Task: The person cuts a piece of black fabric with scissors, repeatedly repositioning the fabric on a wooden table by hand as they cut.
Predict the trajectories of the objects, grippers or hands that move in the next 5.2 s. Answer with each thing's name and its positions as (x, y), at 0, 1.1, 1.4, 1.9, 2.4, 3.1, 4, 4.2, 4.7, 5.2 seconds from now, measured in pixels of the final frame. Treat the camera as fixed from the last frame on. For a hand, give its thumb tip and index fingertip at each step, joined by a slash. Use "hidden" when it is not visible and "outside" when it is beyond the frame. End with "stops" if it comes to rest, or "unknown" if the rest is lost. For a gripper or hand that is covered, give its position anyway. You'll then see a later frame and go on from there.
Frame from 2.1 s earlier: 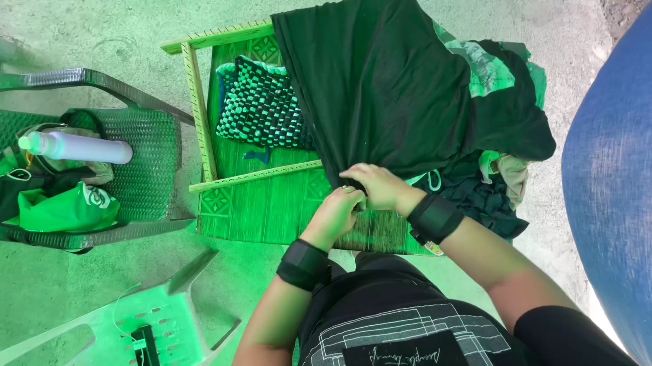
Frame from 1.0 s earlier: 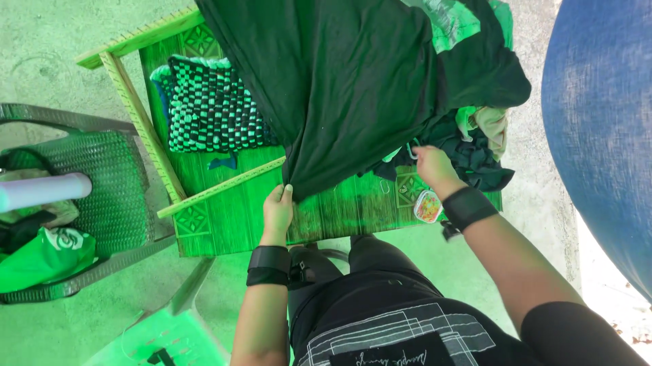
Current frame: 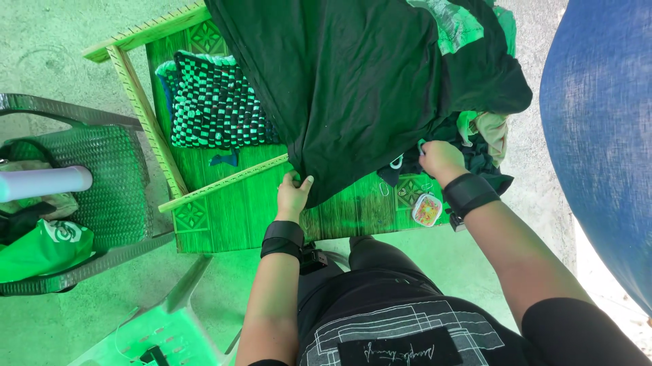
black printed T-shirt fabric: (357, 76) (356, 83) (357, 80) (348, 84) (354, 72) (355, 70) (332, 73) (325, 46) outside (305, 65)
scissors with pale handles: (407, 153) (407, 153) (411, 151) (425, 144) (323, 168) (400, 142) (485, 88) (513, 2) outside (410, 87)
left hand: (310, 179)/(294, 173) (297, 170)/(295, 166) (294, 177)/(291, 172) (333, 178)/(331, 168) (329, 166)/(327, 163) (296, 127)/(273, 138) (262, 159)/(265, 150) (231, 102)/(231, 99) (10, 51)/outside (274, 170)/(278, 158)
right hand: (422, 158)/(426, 157) (418, 155)/(422, 152) (434, 153)/(439, 148) (448, 168)/(441, 161) (337, 195)/(336, 188) (403, 169)/(408, 165) (442, 99)/(451, 91) (460, 26)/(478, 32) outside (403, 129)/(422, 108)

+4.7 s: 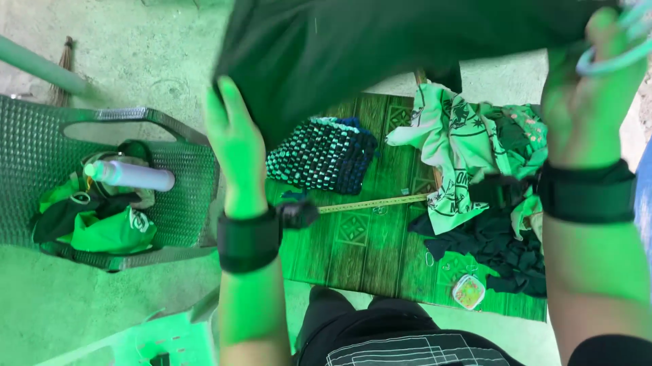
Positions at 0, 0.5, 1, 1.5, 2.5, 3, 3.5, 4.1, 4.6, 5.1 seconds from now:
black printed T-shirt fabric: (377, 36) (387, 133) (393, 130) (378, 122) (365, 123) (366, 125) (365, 120) stops
scissors with pale handles: (630, 41) (476, 170) (381, 172) (418, 183) (378, 206) (409, 197) (424, 172) (418, 246) (408, 244) (403, 242)
left hand: (228, 84)/(220, 70) (340, 211)/(344, 202) (384, 220)/(379, 203) (367, 210)/(378, 193) (379, 219)/(388, 221) (361, 203)/(370, 200) (387, 209)/(373, 180) (377, 207)/(367, 177) (370, 208)/(358, 179) (364, 207)/(356, 183)
right hand: (597, 28)/(602, 26) (462, 205)/(484, 191) (378, 205)/(388, 193) (410, 214)/(406, 209) (382, 225)/(393, 214) (395, 224)/(406, 216) (399, 204)/(413, 192) (429, 277)/(422, 270) (413, 266)/(412, 264) (407, 267)/(407, 266)

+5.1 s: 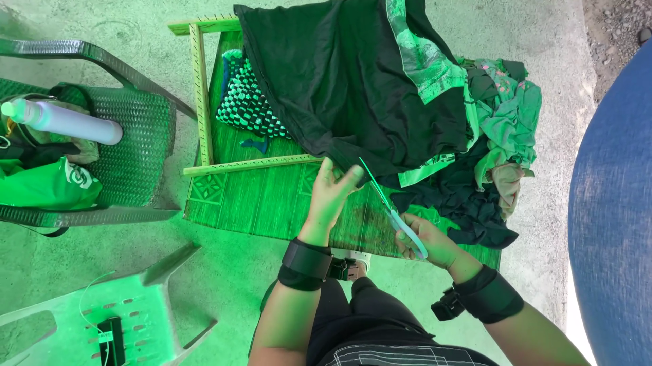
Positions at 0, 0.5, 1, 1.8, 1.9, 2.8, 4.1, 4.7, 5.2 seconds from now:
scissors with pale handles: (392, 209) (391, 214) (392, 212) (405, 160) (383, 145) (362, 146) (390, 198) stops
left hand: (359, 171)/(350, 147) (367, 184)/(354, 154) (368, 189)/(357, 158) (367, 199)/(348, 152) (377, 207)/(366, 170) (356, 168)/(367, 178) (351, 162)/(357, 145) (366, 178)/(362, 151) (366, 182)/(359, 149)
right hand: (397, 234)/(395, 234) (393, 237)/(395, 237) (399, 235)/(388, 231) (394, 205)/(402, 190) (368, 190)/(381, 172) (359, 184)/(370, 171) (397, 222)/(387, 217) (397, 224)/(387, 219) (393, 229)/(393, 229)

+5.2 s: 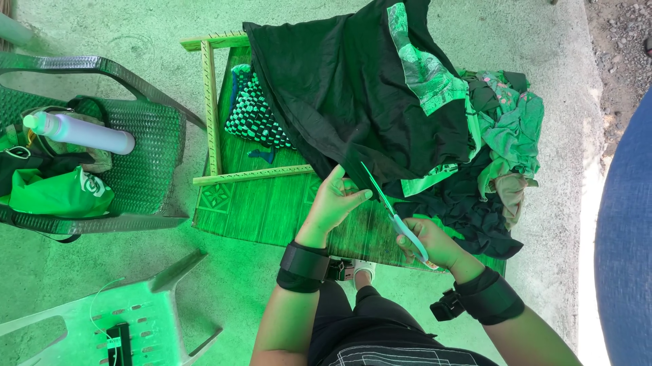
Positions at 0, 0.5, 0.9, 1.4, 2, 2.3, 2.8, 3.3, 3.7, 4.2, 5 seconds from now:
black printed T-shirt fabric: (362, 97) (361, 95) (363, 98) (363, 95) (377, 98) (383, 97) (385, 96) (387, 96) (386, 96) (384, 96) (389, 97)
scissors with pale handles: (393, 213) (397, 215) (391, 201) (390, 205) (417, 228) (417, 223) (410, 214) (410, 209) (409, 206) (409, 212) (413, 223)
left hand: (369, 193)/(363, 160) (351, 160)/(353, 143) (356, 171)/(356, 152) (342, 166)/(357, 150) (356, 148)/(394, 158) (359, 158)/(384, 171) (366, 145)/(376, 166) (393, 182)/(397, 159) (395, 187)/(398, 157) (372, 143)/(373, 109) (344, 124)/(385, 122)
right hand: (397, 239)/(397, 240) (400, 242)/(405, 240) (393, 226)/(390, 229) (390, 229)/(394, 232) (414, 250)/(417, 243) (416, 252)/(416, 242) (409, 248)/(410, 238) (414, 243)/(411, 235) (418, 239)/(408, 232) (410, 244)/(410, 236) (412, 253)/(415, 241)

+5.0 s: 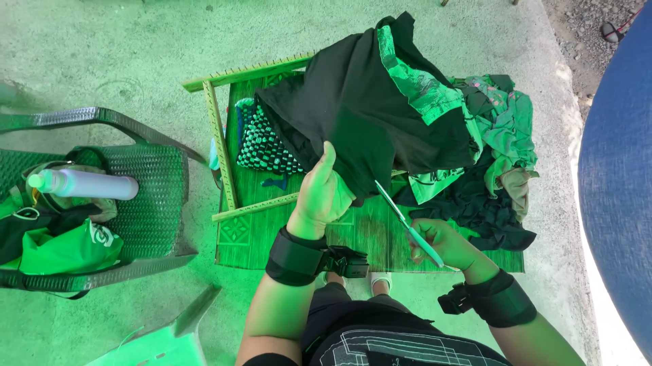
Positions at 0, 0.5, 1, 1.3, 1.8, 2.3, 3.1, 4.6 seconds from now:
black printed T-shirt fabric: (367, 112) (367, 112) (366, 115) (366, 115) (370, 121) (370, 121) (368, 119) (380, 132)
scissors with pale handles: (407, 226) (399, 213) (396, 213) (396, 213) (398, 208) (400, 215) (398, 212) (405, 220)
left hand: (328, 142)/(366, 135) (326, 144)/(355, 155) (328, 145)/(359, 157) (360, 174)/(364, 148) (373, 191)/(375, 160) (353, 166)/(360, 149) (372, 188)/(368, 155) (346, 159)/(377, 164)
right hand: (411, 256)/(412, 244) (408, 248)/(400, 232) (398, 248)/(396, 232) (400, 246)/(399, 236) (404, 241)/(400, 234) (407, 243)/(401, 236) (408, 239)/(406, 239) (413, 257)/(400, 237)

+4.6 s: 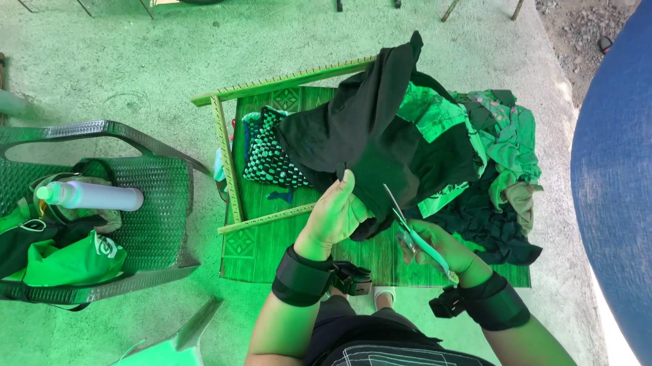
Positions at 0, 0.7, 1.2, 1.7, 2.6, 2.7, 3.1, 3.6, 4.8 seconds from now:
black printed T-shirt fabric: (382, 140) (379, 133) (379, 131) (374, 130) (384, 133) (384, 134) (383, 135) stops
scissors with pale handles: (407, 228) (407, 226) (404, 222) (400, 217) (411, 228) (411, 227) (409, 226) (401, 220) (397, 218)
left hand: (348, 167)/(379, 172) (361, 183)/(381, 175) (333, 162)/(361, 152) (343, 170)/(353, 188) (337, 165)/(368, 161) (336, 166)/(367, 162) (366, 200)/(368, 156) (353, 183)/(357, 159) (309, 159)/(324, 168)
right hand: (415, 265)/(403, 244) (416, 258)/(410, 247) (409, 256)/(410, 245) (402, 254)/(400, 238) (410, 261)/(407, 242) (410, 255)/(409, 243) (414, 261)/(409, 244) (405, 255)/(404, 242) (399, 252)/(394, 233)

